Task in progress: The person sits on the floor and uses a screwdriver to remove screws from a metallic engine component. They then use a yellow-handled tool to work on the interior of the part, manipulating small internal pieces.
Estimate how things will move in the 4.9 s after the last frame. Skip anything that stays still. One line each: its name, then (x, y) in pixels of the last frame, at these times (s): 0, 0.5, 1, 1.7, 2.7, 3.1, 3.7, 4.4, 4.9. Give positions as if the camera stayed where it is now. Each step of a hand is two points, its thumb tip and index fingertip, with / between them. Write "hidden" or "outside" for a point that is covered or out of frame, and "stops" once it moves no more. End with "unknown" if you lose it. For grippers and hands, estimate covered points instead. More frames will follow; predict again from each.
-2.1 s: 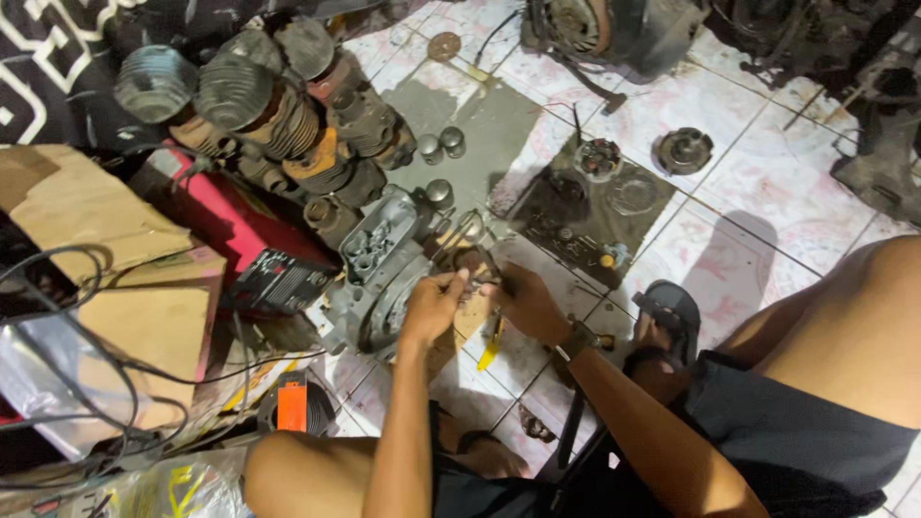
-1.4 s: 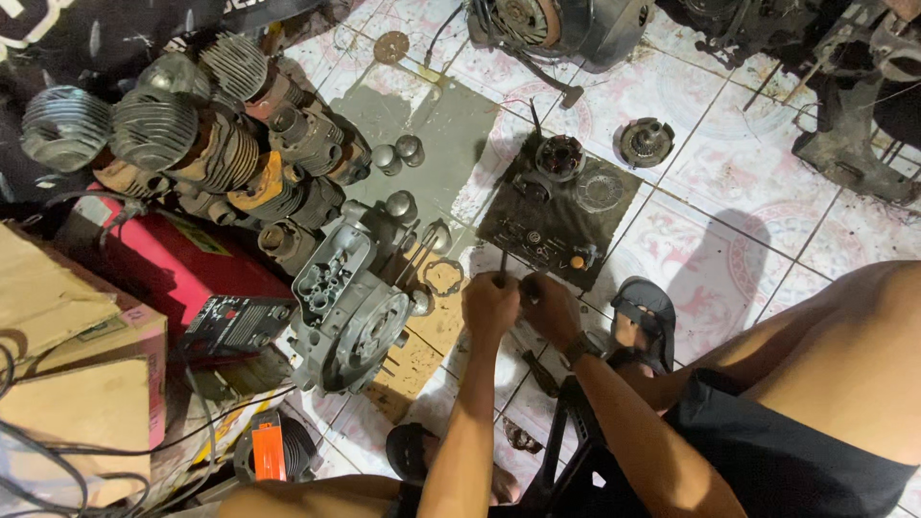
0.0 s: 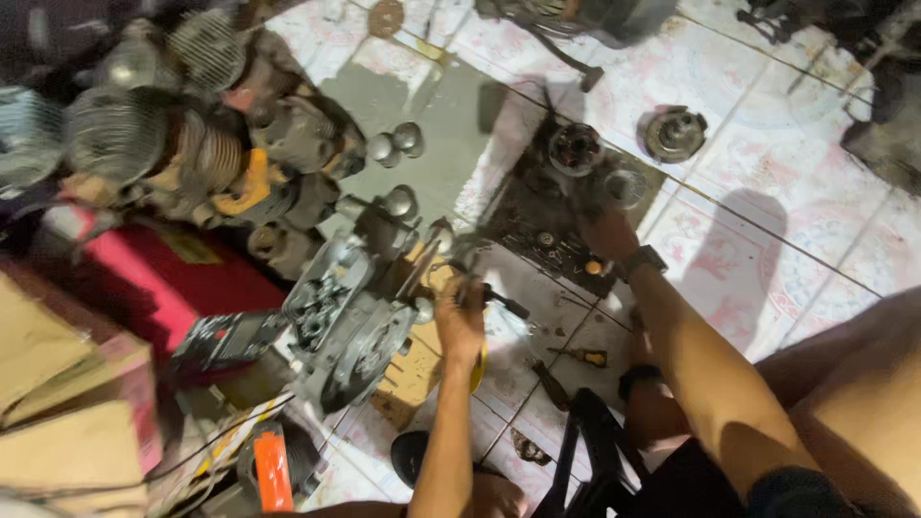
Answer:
metal carburetor body: (319, 302) (319, 302) (319, 302) (319, 302) (314, 309) (319, 310) (316, 310) (277, 332) (403, 363)
metal three-way socket wrench: (479, 292) (433, 359) (411, 381) (390, 391) (226, 364) (229, 361) (232, 362) (222, 381) (315, 406)
left hand: (477, 283)/(479, 283) (439, 345)/(444, 348) (408, 370)/(416, 370) (371, 412)/(389, 408) (246, 356)/(257, 357) (247, 354)/(262, 352) (249, 349)/(264, 353) (256, 351)/(267, 368) (373, 389)/(351, 388)
right hand: (575, 207)/(587, 207) (445, 384)/(465, 380) (439, 392)/(447, 379) (416, 381)/(413, 368) (320, 324)/(295, 304) (324, 317)/(304, 310) (322, 320)/(299, 312) (264, 349)/(236, 329) (402, 412)/(387, 333)

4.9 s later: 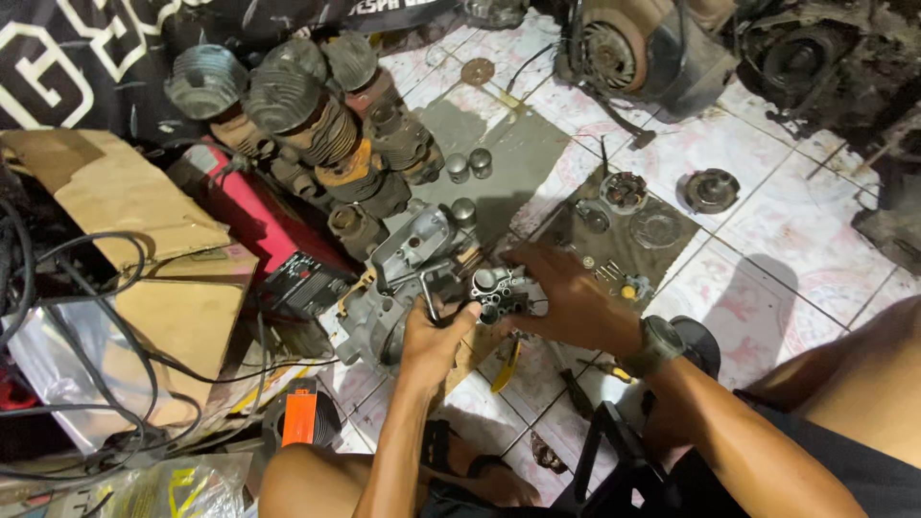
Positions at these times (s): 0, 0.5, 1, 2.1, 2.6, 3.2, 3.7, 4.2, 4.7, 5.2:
metal carburetor body: (501, 292) (537, 311) (574, 340) (589, 298) (580, 299) (554, 308) (511, 330) (490, 349) (476, 350) (463, 324)
yellow and black screwdriver: (614, 371) (614, 371) (614, 371) (614, 371) (614, 371) (614, 371) (614, 371) (606, 365) (598, 360) (571, 298)
metal three-way socket wrench: (430, 305) (462, 318) (533, 329) (472, 352) (473, 352) (486, 361) hidden hidden hidden hidden
left hand: (475, 306)/(450, 308) (504, 318)/(475, 321) (570, 337)/(539, 345) (465, 377)/(464, 380) (466, 373)/(464, 378) (519, 304)/(506, 304) (493, 322)/(484, 323) (460, 332)/(474, 338) (447, 330)/(467, 328) (420, 306)/(425, 292)
right hand: (500, 322)/(503, 254) (540, 348)/(538, 276) (572, 368)/(580, 314) (582, 317)/(609, 280) (574, 314)/(598, 281) (549, 322)/(571, 281) (600, 307)/(598, 305) (607, 365)/(609, 353) (601, 366)/(600, 358) (573, 300)/(554, 289)

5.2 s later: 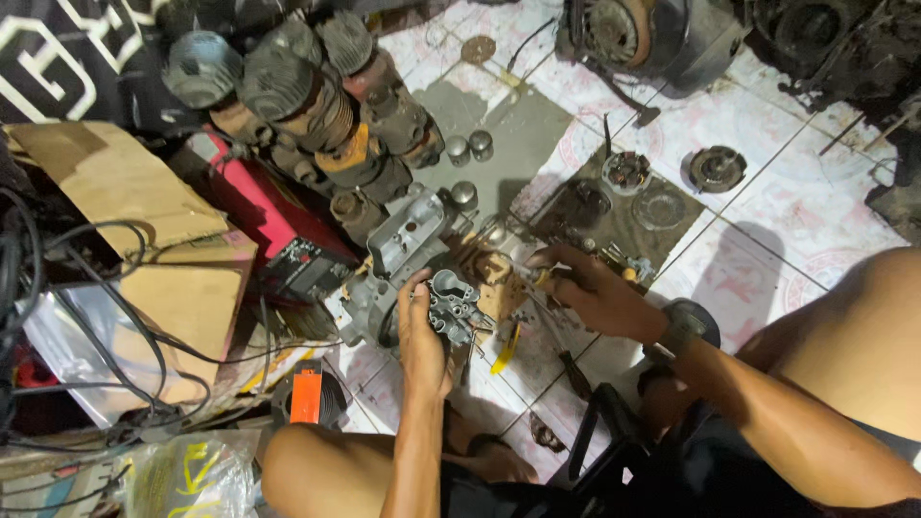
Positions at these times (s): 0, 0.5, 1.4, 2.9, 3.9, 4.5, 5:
metal carburetor body: (452, 305) (480, 330) (448, 330) (455, 324) (459, 329) stops
yellow and black screwdriver: (547, 279) (522, 305) (491, 294) (492, 300) (486, 312) stops
left hand: (408, 288)/(414, 275) (456, 311)/(466, 301) (463, 328)/(459, 321) (446, 310)/(456, 306) (464, 318)/(469, 311) (468, 316)/(468, 315) (453, 311)/(461, 310)
right hand: (556, 281)/(538, 270) (511, 315)/(508, 297) (478, 308)/(476, 284) (481, 310)/(483, 272) (481, 327)/(489, 307) (483, 322)/(485, 301) (478, 323)/(472, 299)

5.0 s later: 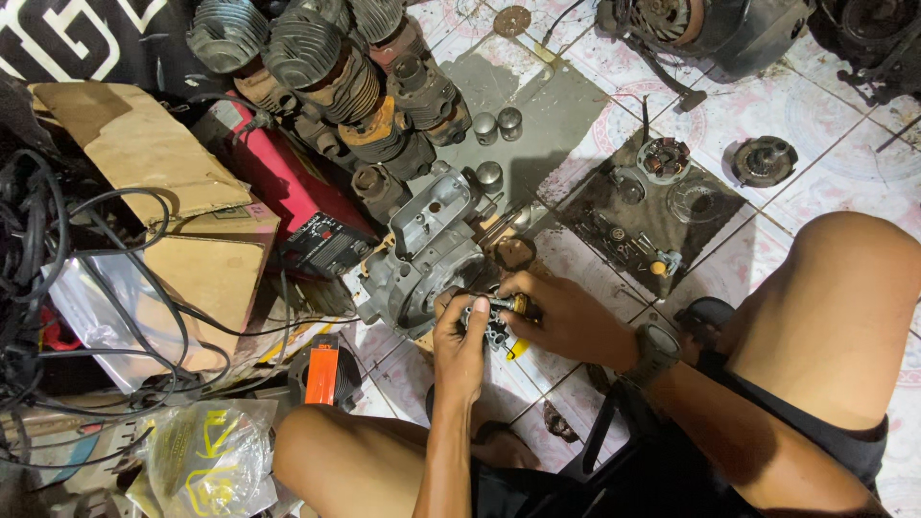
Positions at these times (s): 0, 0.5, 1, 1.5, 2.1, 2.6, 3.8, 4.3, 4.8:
metal carburetor body: (486, 321) (482, 309) (474, 311) (464, 318) (464, 316) (470, 315) stops
yellow and black screwdriver: (515, 304) (536, 273) (562, 260) (530, 311) (524, 314) (520, 318) stops
left hand: (480, 301)/(488, 300) (450, 294)/(435, 271) (438, 293)/(452, 299) (423, 294)/(450, 294) (421, 296)/(448, 294) (424, 292)/(439, 291) (442, 296)/(461, 306) (434, 297)/(458, 300) (433, 300)/(452, 303)
right hand: (506, 315)/(502, 290) (520, 289)/(518, 265) (551, 269)/(566, 246) (516, 319)/(517, 298) (503, 321)/(508, 300) (498, 322)/(502, 302) (505, 326)/(516, 309) (508, 324)/(524, 310) (504, 322)/(516, 309)

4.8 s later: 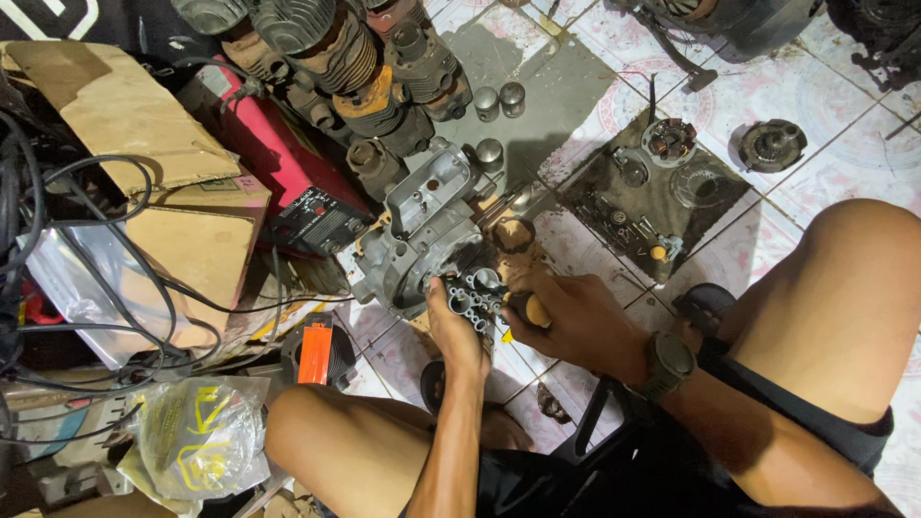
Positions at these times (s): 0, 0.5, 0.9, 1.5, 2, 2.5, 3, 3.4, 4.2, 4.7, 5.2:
metal carburetor body: (475, 298) (480, 300) (483, 303) (483, 304) (488, 308) stops
yellow and black screwdriver: (527, 307) (532, 304) (529, 308) (530, 313) (515, 298) (510, 295) (507, 297) (506, 294) (507, 292) (508, 296) (514, 284)
left hand: (430, 281)/(450, 285) (439, 295)/(452, 294) (442, 292)/(458, 297) (454, 278)/(477, 292) (459, 282)/(488, 293) (465, 283)/(494, 294) (467, 287)/(497, 298) (467, 287)/(498, 298) (466, 289)/(497, 300) (463, 290)/(493, 300) (461, 280)/(497, 288)
right hand: (504, 306)/(518, 292) (506, 306)/(521, 288) (506, 312)/(522, 296) (507, 322)/(515, 304) (500, 312)/(499, 278) (505, 309)/(490, 281) (501, 307)/(491, 287) (501, 303)/(489, 283) (508, 300)/(492, 279) (504, 312)/(497, 291) (516, 295)/(501, 270)

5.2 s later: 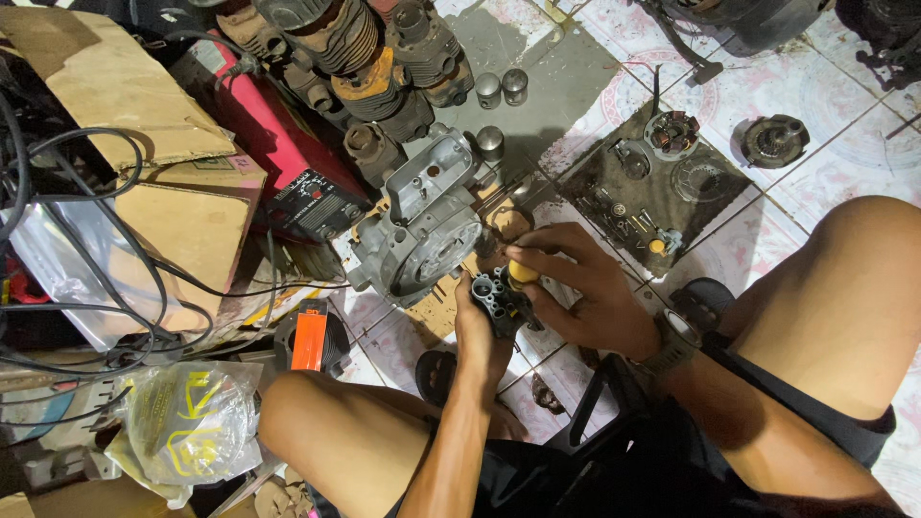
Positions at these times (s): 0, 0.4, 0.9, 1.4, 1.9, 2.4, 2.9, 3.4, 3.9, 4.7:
yellow and black screwdriver: (521, 272) (525, 267) (528, 267) (526, 263) (527, 262) (528, 270) (526, 263) (528, 271) (524, 259) (527, 254)
right hand: (523, 283)/(509, 258) (519, 282)/(510, 251) (521, 278)/(513, 250) (526, 277)/(514, 249) (530, 271)/(513, 252) (520, 284)/(511, 252) (539, 265)/(516, 244) (520, 278)/(510, 252) (523, 270)/(511, 242) (517, 275)/(516, 221)

